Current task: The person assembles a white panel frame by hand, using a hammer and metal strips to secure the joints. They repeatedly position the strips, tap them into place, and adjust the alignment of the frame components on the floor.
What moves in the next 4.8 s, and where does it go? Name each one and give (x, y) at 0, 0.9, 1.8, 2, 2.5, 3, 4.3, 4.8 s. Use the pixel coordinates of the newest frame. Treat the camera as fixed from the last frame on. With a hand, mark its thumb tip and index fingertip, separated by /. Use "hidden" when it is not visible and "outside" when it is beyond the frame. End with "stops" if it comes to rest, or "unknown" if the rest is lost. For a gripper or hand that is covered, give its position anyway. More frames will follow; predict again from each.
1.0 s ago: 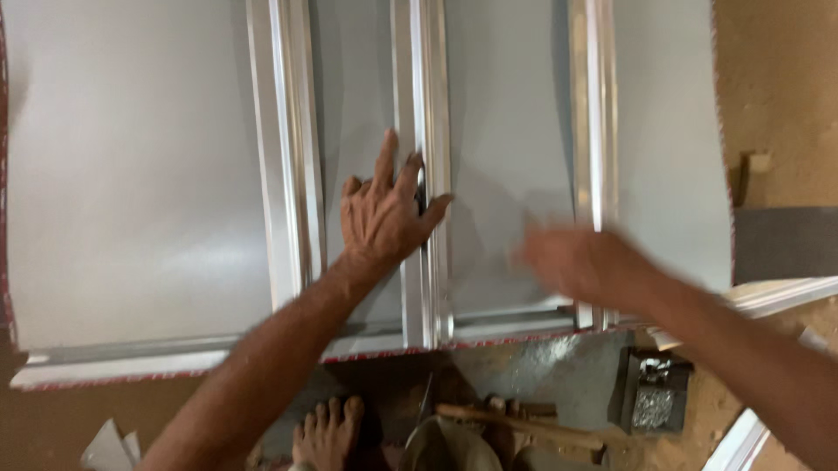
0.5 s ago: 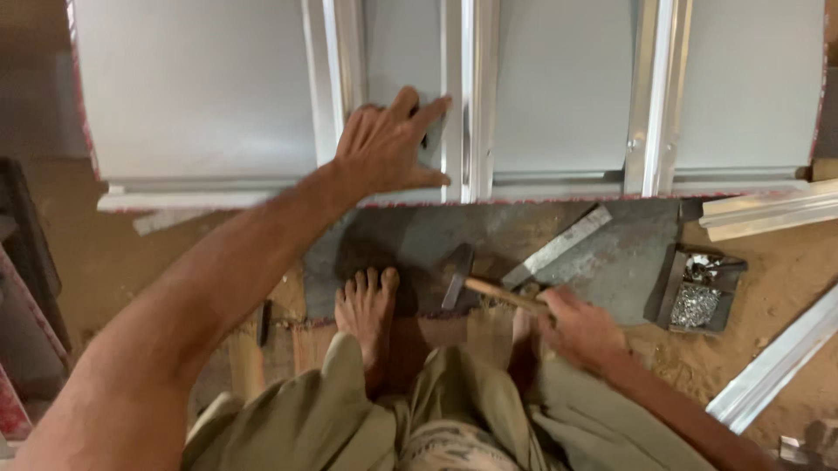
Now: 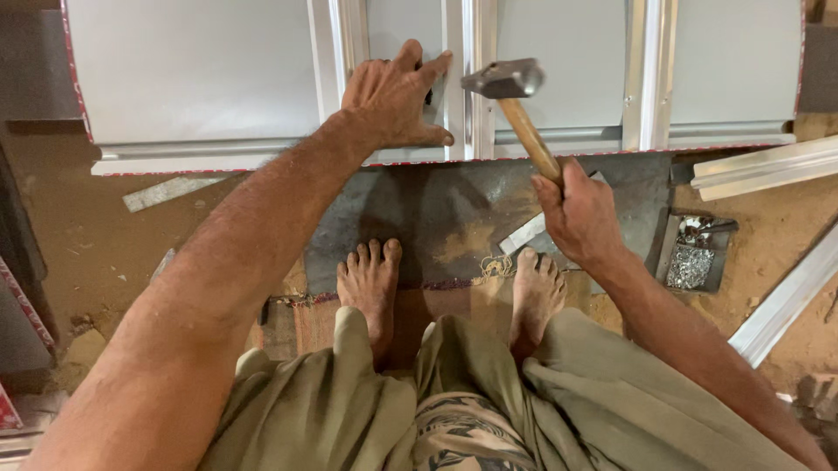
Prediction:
wooden-handled hammer: (520, 120) (508, 99) (509, 117) (581, 41) (486, 207) (595, 134) (492, 268) (492, 268)
short flat metal strip: (537, 226) (537, 226) (537, 226) (537, 226) (537, 226) (537, 226) (573, 166) (491, 80)
long ribbed metal channel: (340, 63) (340, 63) (340, 63) (340, 63) (340, 63) (324, 31) (390, 39) (406, 39)
small dark metal tool: (428, 97) (427, 99) (408, 94) (409, 90) (400, 81) (320, 144) (380, 108) (387, 106)
left hand: (447, 153)/(444, 58) (445, 153)/(442, 59) (416, 140)/(419, 59) (418, 140)/(423, 56) (415, 103)/(410, 58) (352, 175)/(335, 94) (408, 162)/(412, 83) (410, 165)/(417, 81)
right hand: (535, 179)/(554, 187) (530, 162)/(552, 167) (529, 161)/(534, 158) (574, 152)/(574, 163) (522, 247)/(535, 233) (559, 171)/(563, 168) (592, 180)/(586, 169) (562, 92)/(549, 81)

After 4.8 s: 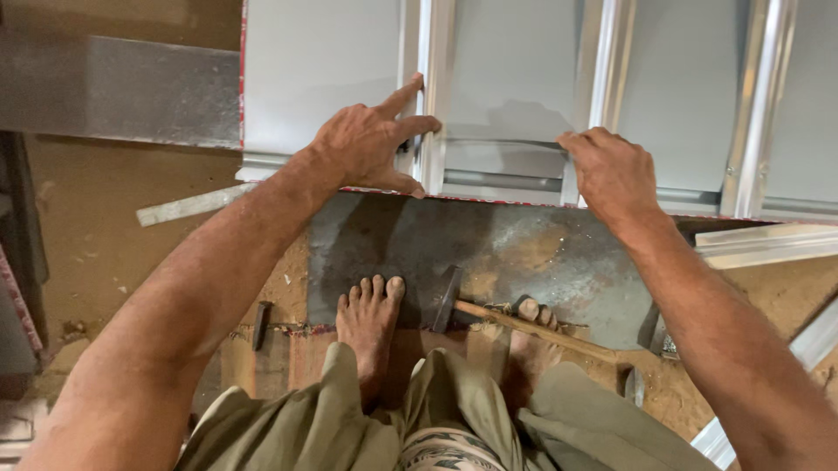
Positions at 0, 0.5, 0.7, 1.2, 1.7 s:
short flat metal strip: (508, 136) (497, 140) (495, 141) (495, 146) (489, 150)
long ribbed metal channel: (427, 81) (418, 84) (419, 86) (416, 85) (409, 74)
small dark metal tool: (403, 147) (402, 144) (403, 143) (403, 141) (396, 176)
left hand: (419, 206)/(434, 126) (413, 199)/(431, 126) (410, 200)/(430, 126) (411, 197)/(429, 124) (414, 203)/(421, 137)

